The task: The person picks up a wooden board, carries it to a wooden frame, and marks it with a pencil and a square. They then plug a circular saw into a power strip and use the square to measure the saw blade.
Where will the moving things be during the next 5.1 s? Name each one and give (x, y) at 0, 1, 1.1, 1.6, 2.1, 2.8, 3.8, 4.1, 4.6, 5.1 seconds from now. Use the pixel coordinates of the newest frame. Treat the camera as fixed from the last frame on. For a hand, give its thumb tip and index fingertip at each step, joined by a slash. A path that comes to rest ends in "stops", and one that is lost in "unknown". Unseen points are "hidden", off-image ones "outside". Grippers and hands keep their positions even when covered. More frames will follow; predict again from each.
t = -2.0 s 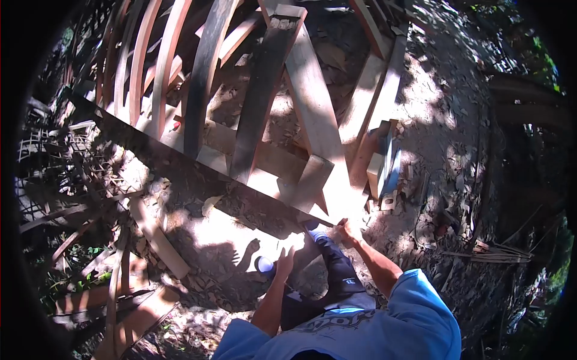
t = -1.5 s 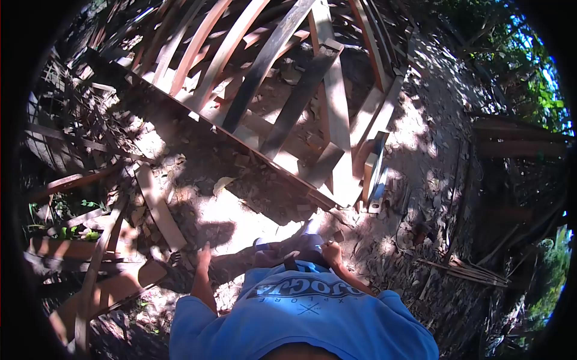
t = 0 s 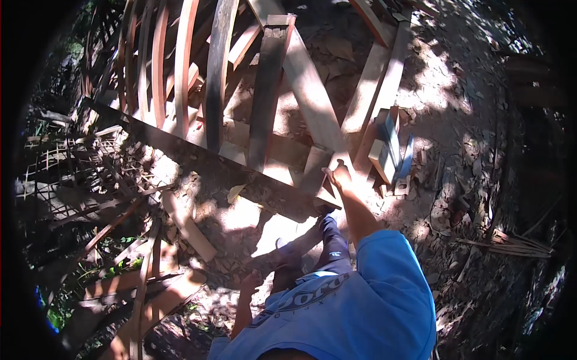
short wooden block: (315, 171) (315, 171) (315, 171) (315, 171) (315, 171) (315, 171) (314, 168) (316, 194) (360, 258) (344, 300)
left hand: (258, 276)/(258, 275) (257, 278)/(263, 281) (258, 282)/(263, 285) (251, 262)/(253, 261) (240, 239)/(239, 235) (212, 197)/(213, 206) (210, 256)/(210, 255) (231, 256)/(231, 252) (376, 283)/(379, 274) (333, 261)/(329, 255)
right hand: (323, 170)/(339, 165) (334, 249)/(340, 241) (329, 250)/(337, 247) (312, 232)/(318, 230) (322, 219)/(325, 221) (266, 241)/(272, 242) (313, 158)/(324, 143) (320, 201)/(328, 192) (360, 282)/(376, 277) (348, 316)/(340, 316)

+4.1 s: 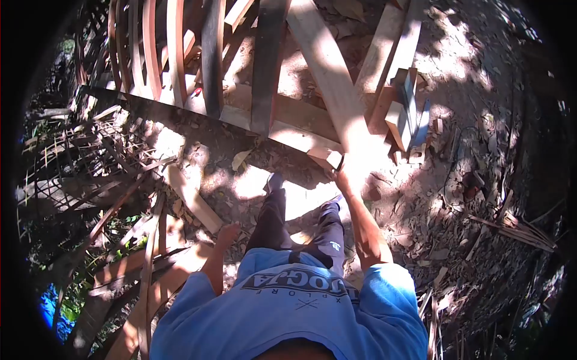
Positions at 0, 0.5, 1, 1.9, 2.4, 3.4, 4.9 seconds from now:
short wooden block: (328, 159) (379, 236) (356, 277) hidden hidden hidden hidden
wooden board with a pointed end: (381, 110) (381, 110) (381, 110) (381, 110) (381, 110) (381, 110) (418, 88)
left hand: (235, 230)/(236, 225) (395, 265)/(398, 255) (348, 238)/(344, 230) (319, 197)/(312, 196) (283, 178)/(280, 184) (340, 253)/(335, 253) (403, 240)/(400, 244)
right hand: (333, 168)/(343, 158) (376, 262)/(394, 257) (360, 294)/(351, 293) (334, 256)/(336, 254) (367, 263)/(368, 262) (439, 253)/(436, 253) (419, 72)/(419, 70)

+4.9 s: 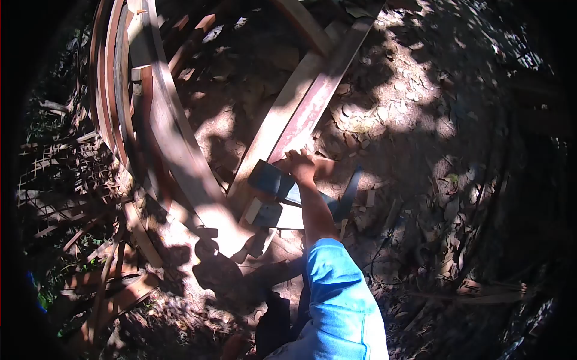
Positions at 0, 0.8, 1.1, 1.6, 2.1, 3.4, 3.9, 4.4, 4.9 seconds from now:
wooden board with a pointed end: (314, 167) (368, 209) (333, 333) (187, 303) (177, 251) (176, 205) (174, 161) (169, 165) (192, 192)
left hand: (242, 332)/(244, 333) (230, 319)/(228, 312) (198, 317)/(203, 312) (161, 333)/(168, 323) (147, 291)/(159, 292) (132, 239)/(146, 243) (139, 199)/(155, 209) (141, 199)/(155, 203) (165, 217)/(181, 216)
right hand: (290, 157)/(295, 153) (403, 236)/(425, 222) unknown

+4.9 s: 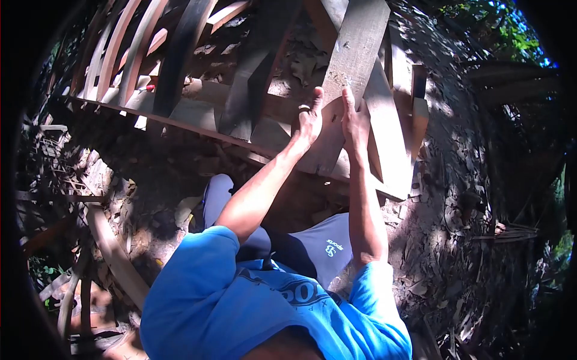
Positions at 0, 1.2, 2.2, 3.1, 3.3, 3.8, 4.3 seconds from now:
wooden board with a pointed end: (347, 79) (354, 107) (351, 117) stops
left hand: (317, 91)/(316, 118) (336, 129)/(321, 142) (337, 130)/(325, 140) (339, 129)/(318, 128) (331, 130)/(317, 129) (325, 125)/(321, 124) (307, 126)/(311, 121)
right hand: (344, 92)/(347, 100) (358, 126)/(354, 133) (355, 137)/(352, 141) (360, 139)/(359, 134) (360, 139)/(360, 135) (363, 143)/(366, 139) (412, 249)/(406, 249)

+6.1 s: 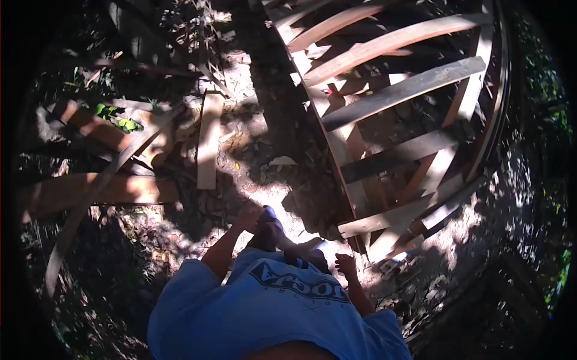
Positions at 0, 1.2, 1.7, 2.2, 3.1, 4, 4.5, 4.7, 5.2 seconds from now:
left hand: (260, 223)/(260, 214) (215, 38)/(218, 41) (215, 3)/(218, 7) outside outside outside outside stops
right hand: (334, 256)/(335, 256) (265, 4)/(267, 8) (263, 2)/(267, 5) outside outside outside outside outside outside

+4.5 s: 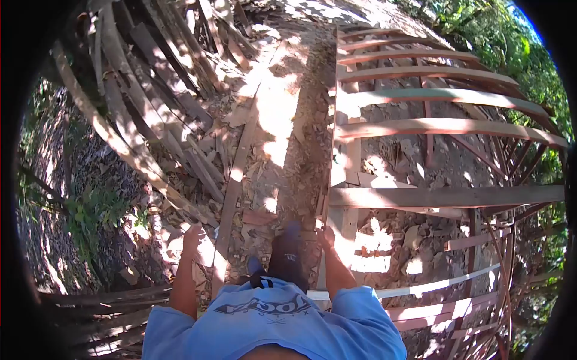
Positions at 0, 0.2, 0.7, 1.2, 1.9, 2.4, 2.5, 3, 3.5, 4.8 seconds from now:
green tape measure: hidden hidden hidden (322, 88) (296, 28) (316, 18) (318, 16) (329, 3) hidden (335, 6)
metal try square: hidden hidden hidden hidden hidden (363, 31) (363, 31) (363, 31) (363, 31) outside
left hand: (198, 226)/(201, 228) (214, 201)/(215, 205) (215, 150)/(214, 161) (261, 90)/(260, 95) (293, 31)/(294, 34) (315, 20)/(316, 22) (319, 17)/(320, 20) (329, 3)/(330, 7) (312, 7)/(311, 9) (340, 7)/(337, 10)
right hand: (316, 227)/(321, 228) (327, 186)/(335, 185) (336, 150)/(344, 151) (322, 85)/(321, 88) (299, 21)/(299, 23) (317, 12)/(319, 13) (320, 11)/(324, 13) outside/(332, 1) (350, 17)/(352, 19) outside

